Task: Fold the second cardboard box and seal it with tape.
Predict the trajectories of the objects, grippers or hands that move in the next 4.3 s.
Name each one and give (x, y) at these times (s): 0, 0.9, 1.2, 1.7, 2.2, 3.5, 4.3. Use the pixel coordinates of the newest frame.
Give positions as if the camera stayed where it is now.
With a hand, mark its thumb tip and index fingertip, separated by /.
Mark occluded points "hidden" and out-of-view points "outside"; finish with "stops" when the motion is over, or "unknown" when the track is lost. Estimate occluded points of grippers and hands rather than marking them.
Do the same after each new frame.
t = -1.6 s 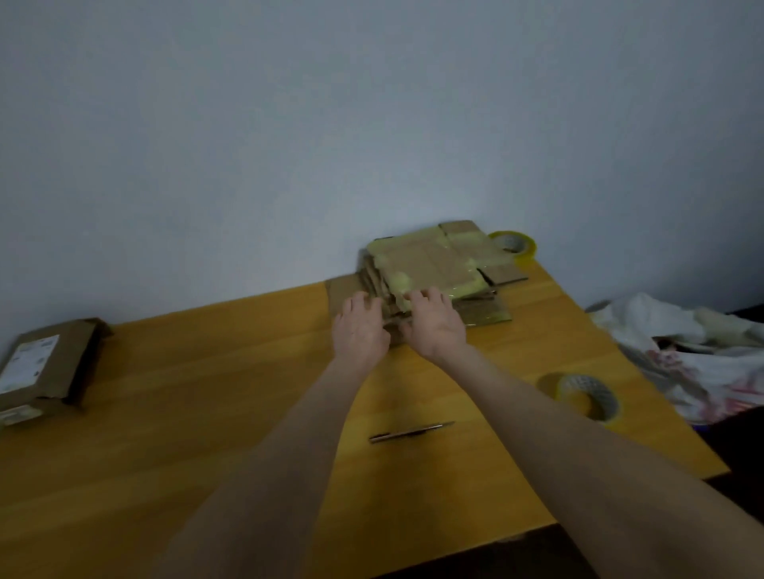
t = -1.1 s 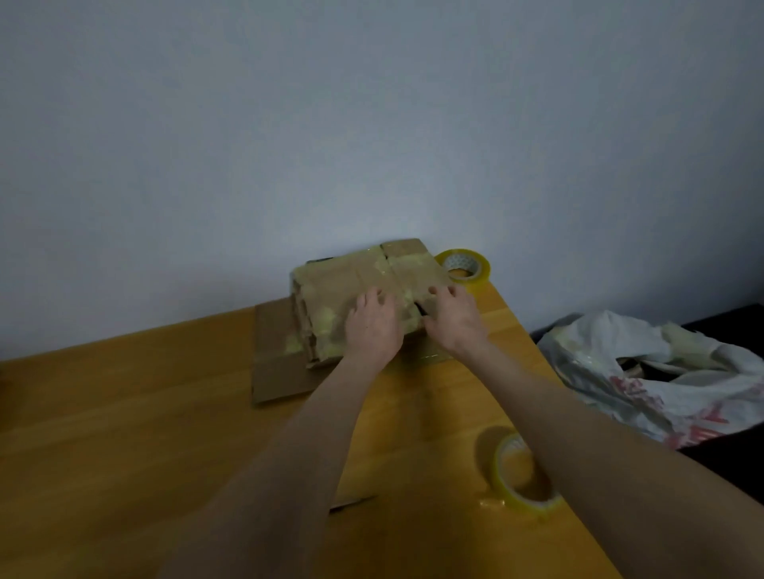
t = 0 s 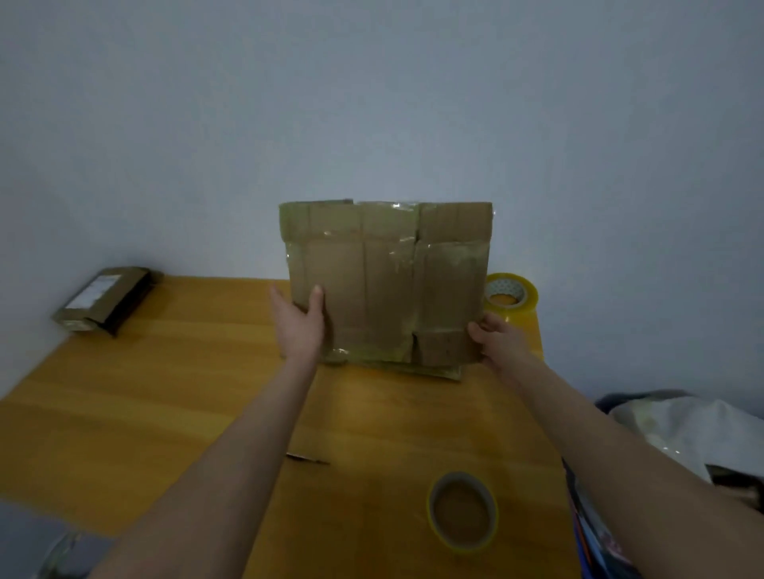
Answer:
brown cardboard box: (386, 284) (354, 392) (341, 409) (368, 408) (380, 416) (368, 426) (365, 430)
yellow tape roll: (462, 511) (462, 511) (462, 511) (462, 511) (462, 511) (462, 511) (399, 372)
left hand: (316, 289)/(279, 288) (318, 408)/(307, 363) (323, 394)/(314, 346) (349, 394)/(331, 353) (380, 417)/(377, 354) (372, 406)/(382, 362) (365, 411)/(369, 364)
right hand: (468, 326)/(463, 317) (406, 435)/(451, 356) (385, 419)/(426, 345) (434, 378)/(450, 394) (433, 381)/(447, 345) (453, 405)/(466, 409) (379, 342)/(400, 367)

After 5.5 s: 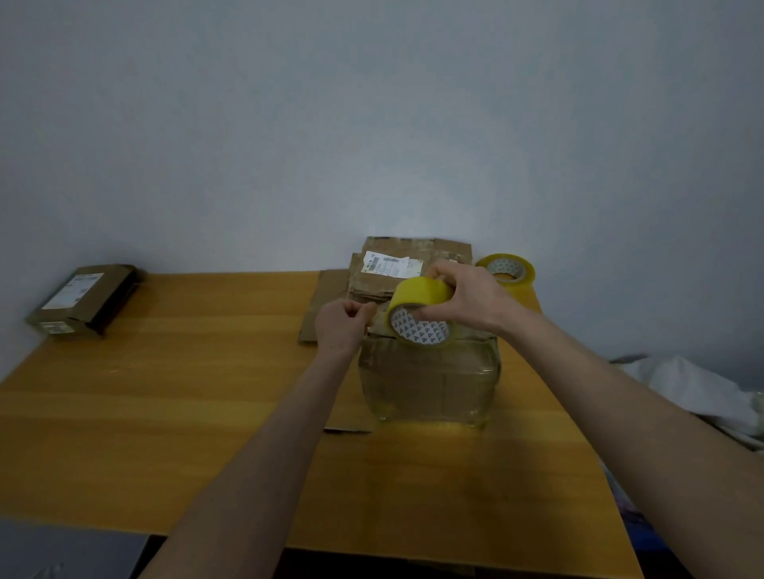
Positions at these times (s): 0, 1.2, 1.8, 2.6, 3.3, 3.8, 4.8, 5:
brown cardboard box: (430, 368) (430, 368) (430, 368) (443, 386) stops
yellow tape roll: (421, 312) (433, 319) (434, 330) (432, 327) (456, 330) (451, 330) (518, 341) (519, 343)
left hand: (370, 302)/(371, 319) (360, 326)/(367, 337) (361, 342)/(366, 352) (411, 397)/(395, 306) (408, 392)/(388, 315) (414, 385)/(403, 326) (406, 385)/(411, 332) (414, 389)/(409, 333)
right hand: (411, 315)/(423, 286) (432, 331)/(439, 309) (445, 343)/(436, 307) (440, 347)/(438, 303) (453, 330)/(440, 276) (458, 338)/(454, 291) (497, 328)/(494, 305) (505, 301)/(498, 311)

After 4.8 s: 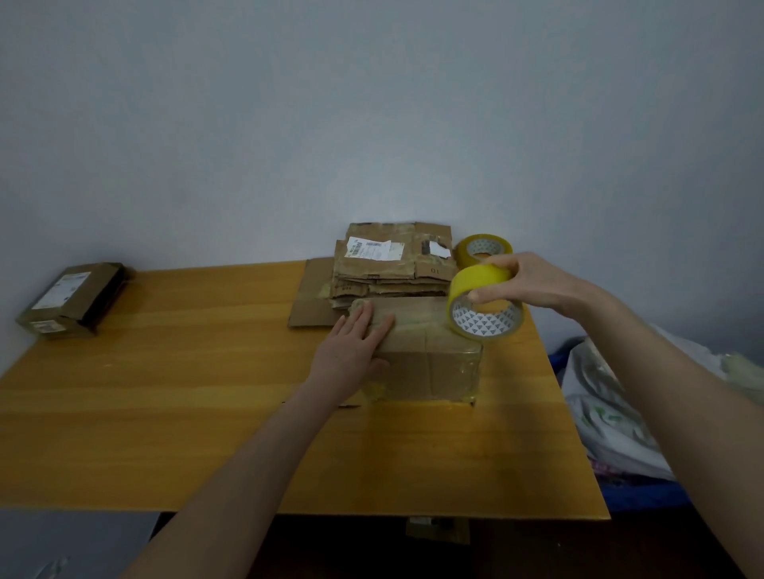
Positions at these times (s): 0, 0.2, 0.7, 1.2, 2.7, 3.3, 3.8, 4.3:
brown cardboard box: (418, 352) (417, 352) (416, 350) (394, 342) (390, 340) (384, 342) (376, 329) (375, 329)
yellow tape roll: (485, 303) (486, 305) (472, 303) (447, 298) (475, 339) (497, 343) (466, 357) (470, 357)
left hand: (388, 355)/(391, 306) (396, 358)/(390, 308) (411, 362)/(402, 308) (382, 348)/(367, 305) (351, 318)/(318, 303) (448, 350)/(441, 299) (429, 342)/(418, 300) (421, 336)/(413, 298)
right hand: (466, 293)/(464, 274) (472, 267)/(468, 280) (481, 280)/(470, 291) (453, 279)/(452, 289) (458, 313)/(461, 323) (464, 327)/(472, 332) (445, 333)/(448, 326) (462, 339)/(457, 328)

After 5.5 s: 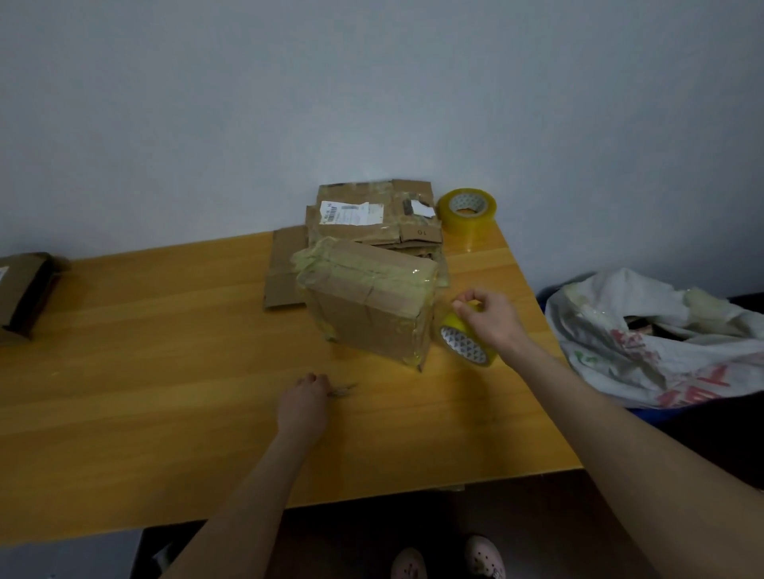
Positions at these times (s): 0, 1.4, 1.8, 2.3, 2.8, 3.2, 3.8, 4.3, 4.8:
yellow tape roll: (468, 335) (495, 335) (500, 339) (497, 333) (500, 332) (514, 327) (503, 325) (502, 347) (501, 366)
slim metal craft knife: (332, 389) (447, 292) (446, 295) (408, 349) (377, 392) stops
left hand: (327, 387)/(327, 385) (424, 298)/(433, 293) (429, 300)/(437, 297) (410, 374)/(414, 360) (444, 361)/(444, 361) (487, 283)/(488, 262) (449, 254)/(440, 255) (319, 256)/(316, 233) (333, 261)/(317, 257)
right hand: (453, 299)/(455, 302) (464, 287)/(462, 296) (457, 296)/(458, 307) (477, 288)/(479, 297) (487, 284)/(485, 292) (494, 279)/(492, 285) (477, 295)/(479, 285) (466, 322)/(484, 288) (406, 286)/(438, 264)

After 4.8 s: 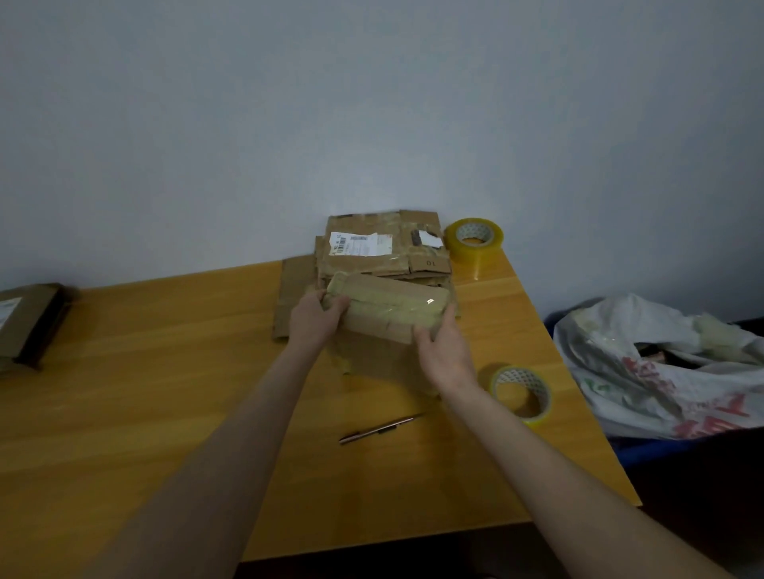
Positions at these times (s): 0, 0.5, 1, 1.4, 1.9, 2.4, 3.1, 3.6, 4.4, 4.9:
brown cardboard box: (386, 330) (381, 336) (392, 340) (391, 357) (405, 345) (428, 343) (436, 358) stops
yellow tape roll: (519, 394) (519, 394) (519, 394) (519, 394) (519, 394) (524, 413) (479, 268) (466, 286) (527, 358) (522, 355)
slim metal craft knife: (380, 430) (380, 430) (378, 428) (285, 437) stops
left hand: (345, 294)/(328, 290) (326, 306)/(300, 295) (353, 432)/(358, 425) (338, 370)/(324, 358) (409, 356)/(382, 317) (436, 357)/(426, 320) (439, 269)/(387, 227) (387, 244)/(393, 254) (380, 314)/(388, 319) (357, 365)/(366, 381)
right hand: (418, 320)/(450, 297) (408, 322)/(430, 294) (427, 307)/(440, 309) (428, 319)/(430, 332) (431, 323)/(436, 329) (482, 403)/(510, 402) (495, 284)/(484, 266) (467, 286)/(463, 291) (509, 340)/(496, 341) (490, 339)/(486, 328)

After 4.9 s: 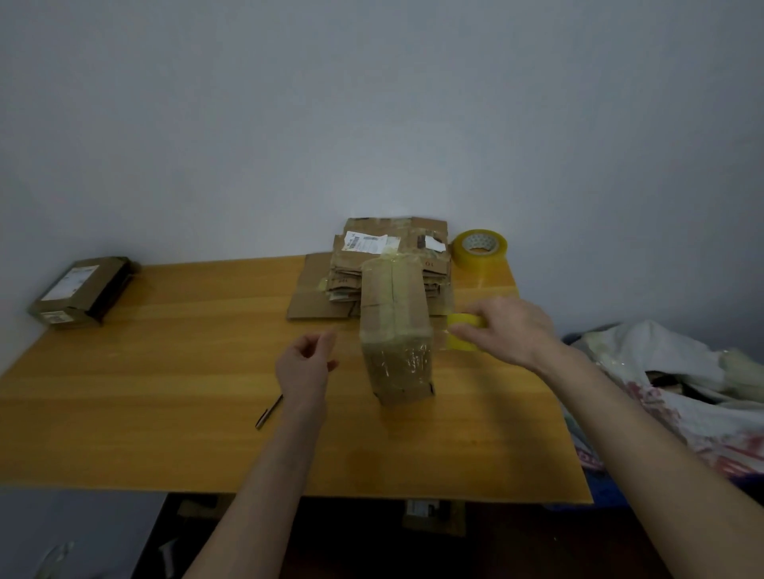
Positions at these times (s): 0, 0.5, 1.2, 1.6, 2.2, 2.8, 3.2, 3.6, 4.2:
brown cardboard box: (396, 325) (396, 325) (396, 325) (396, 325) (379, 315) (379, 325) (379, 328) (364, 335) (364, 336)
yellow tape roll: (468, 332) (458, 331) (432, 328) (419, 332) (436, 347) (443, 350) (423, 344) (420, 357) (431, 366)
left hand: (334, 329)/(339, 342) (334, 336)/(339, 346) (339, 327)/(344, 337) (330, 336)/(326, 327) (380, 350)/(402, 320) (369, 355)/(386, 335) (369, 361)/(376, 340) (346, 360)/(358, 340) (346, 360)/(357, 340)
right hand: (446, 319)/(451, 314) (447, 319)/(450, 305) (427, 325)/(432, 316) (413, 325)/(424, 324) (441, 350)/(449, 361) (433, 351)/(449, 358) (419, 341)/(423, 348) (411, 358)/(423, 359) (422, 356)/(422, 354)

